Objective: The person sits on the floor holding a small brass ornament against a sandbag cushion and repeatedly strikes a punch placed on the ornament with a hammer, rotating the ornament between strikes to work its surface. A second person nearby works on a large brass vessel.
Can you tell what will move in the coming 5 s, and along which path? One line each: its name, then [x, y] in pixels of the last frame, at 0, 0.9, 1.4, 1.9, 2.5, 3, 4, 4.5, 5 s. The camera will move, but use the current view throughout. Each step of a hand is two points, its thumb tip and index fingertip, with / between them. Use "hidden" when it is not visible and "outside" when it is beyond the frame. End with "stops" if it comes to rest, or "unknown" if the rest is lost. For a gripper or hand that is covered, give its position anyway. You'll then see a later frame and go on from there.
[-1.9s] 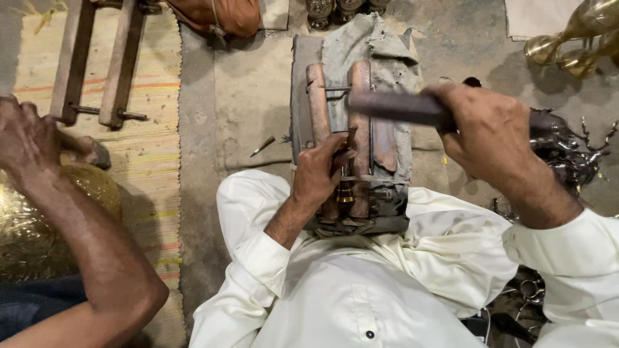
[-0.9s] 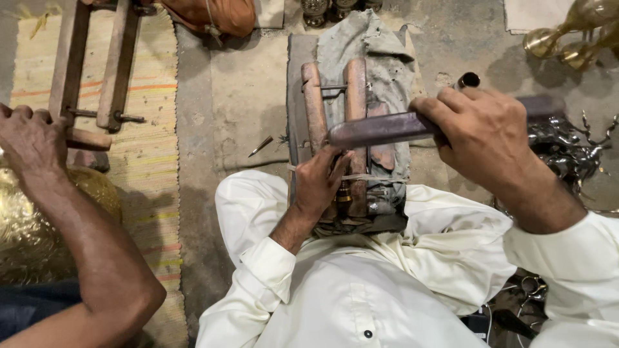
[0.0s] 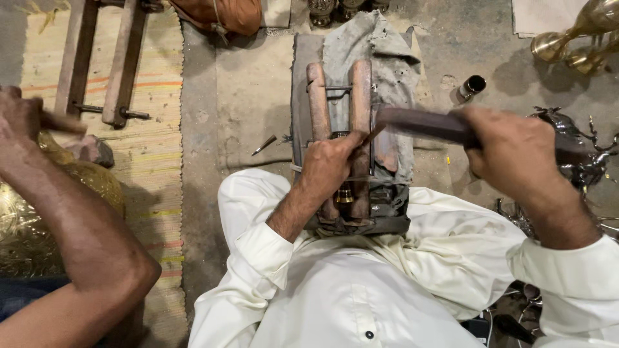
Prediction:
dark wooden mallet stick: [479, 134] [437, 214] [446, 227] [488, 249] [402, 207] [397, 200] [397, 205] [394, 203] [393, 200]
small metal punch: [368, 138] [288, 172] [292, 180] [309, 188] [303, 191] [305, 188] [308, 191] [305, 191] [302, 189]
left hand: [351, 153]/[363, 134] [300, 187]/[295, 173] [296, 193]/[297, 184] [303, 197]/[302, 192] [300, 198]/[299, 192] [301, 196]/[300, 192] [305, 199]/[303, 196] [300, 200]/[298, 196] [297, 195]/[296, 191]
right hand: [470, 148]/[460, 116] [419, 212]/[421, 201] [428, 222]/[431, 211] [469, 244]/[472, 232] [390, 207]/[388, 196] [382, 199]/[382, 191] [381, 200]/[382, 197] [378, 199]/[378, 197] [376, 197]/[376, 195]

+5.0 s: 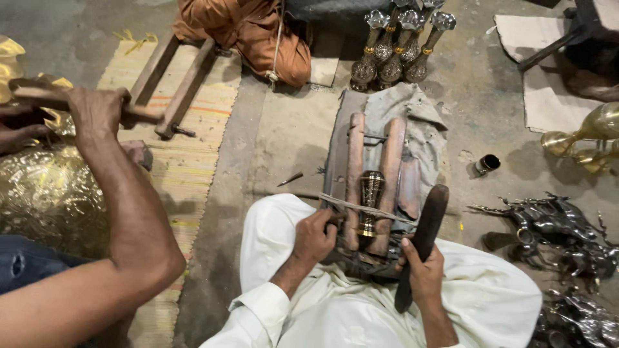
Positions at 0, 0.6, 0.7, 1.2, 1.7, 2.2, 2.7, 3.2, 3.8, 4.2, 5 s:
small metal punch: [336, 217] hidden hidden hidden hidden hidden hidden hidden hidden hidden [321, 187]
left hand: [330, 223]/[330, 219] [330, 195]/[336, 176] [333, 194]/[338, 179] [327, 173]/[326, 167] [334, 185]/[330, 175] [321, 187]/[321, 184] [326, 191]/[326, 192] [339, 178]/[344, 177] [340, 180]/[341, 177] [341, 181]/[338, 181] [332, 188]/[333, 184]

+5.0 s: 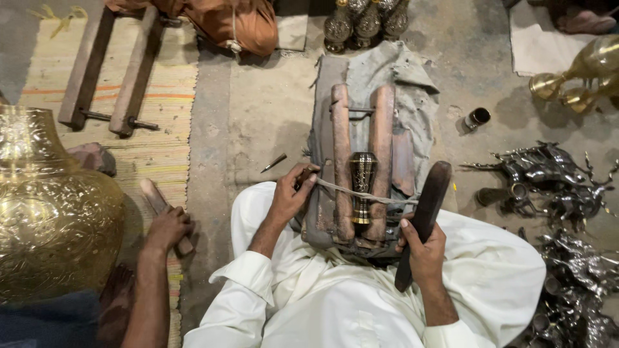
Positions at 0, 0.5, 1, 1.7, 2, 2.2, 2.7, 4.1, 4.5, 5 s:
dark wooden mallet stick: [422, 226] [418, 225] [422, 223] [440, 210] [453, 180] [471, 172] [461, 181] [481, 140] [479, 141] [485, 149]
small metal punch: [303, 177] [303, 192] [313, 156] [357, 170] [353, 175] [350, 184] [390, 159] [362, 165] [353, 166] [359, 166]
left hand: [315, 176]/[316, 171] [308, 196]/[304, 187] [330, 172]/[321, 152] [374, 174]/[365, 161] [366, 177]/[355, 167] [364, 180]/[354, 163] [378, 173]/[386, 155] [372, 170]/[359, 160] [367, 171]/[355, 164] [377, 174]/[370, 164]
right hand: [405, 222]/[405, 220] [399, 223]/[399, 220] [416, 220]/[404, 210] [425, 224]/[426, 204] [442, 187]/[444, 161] [447, 163]/[440, 145] [446, 193]/[454, 169] [458, 136]/[448, 118] [456, 137]/[451, 119] [467, 150]/[458, 130]

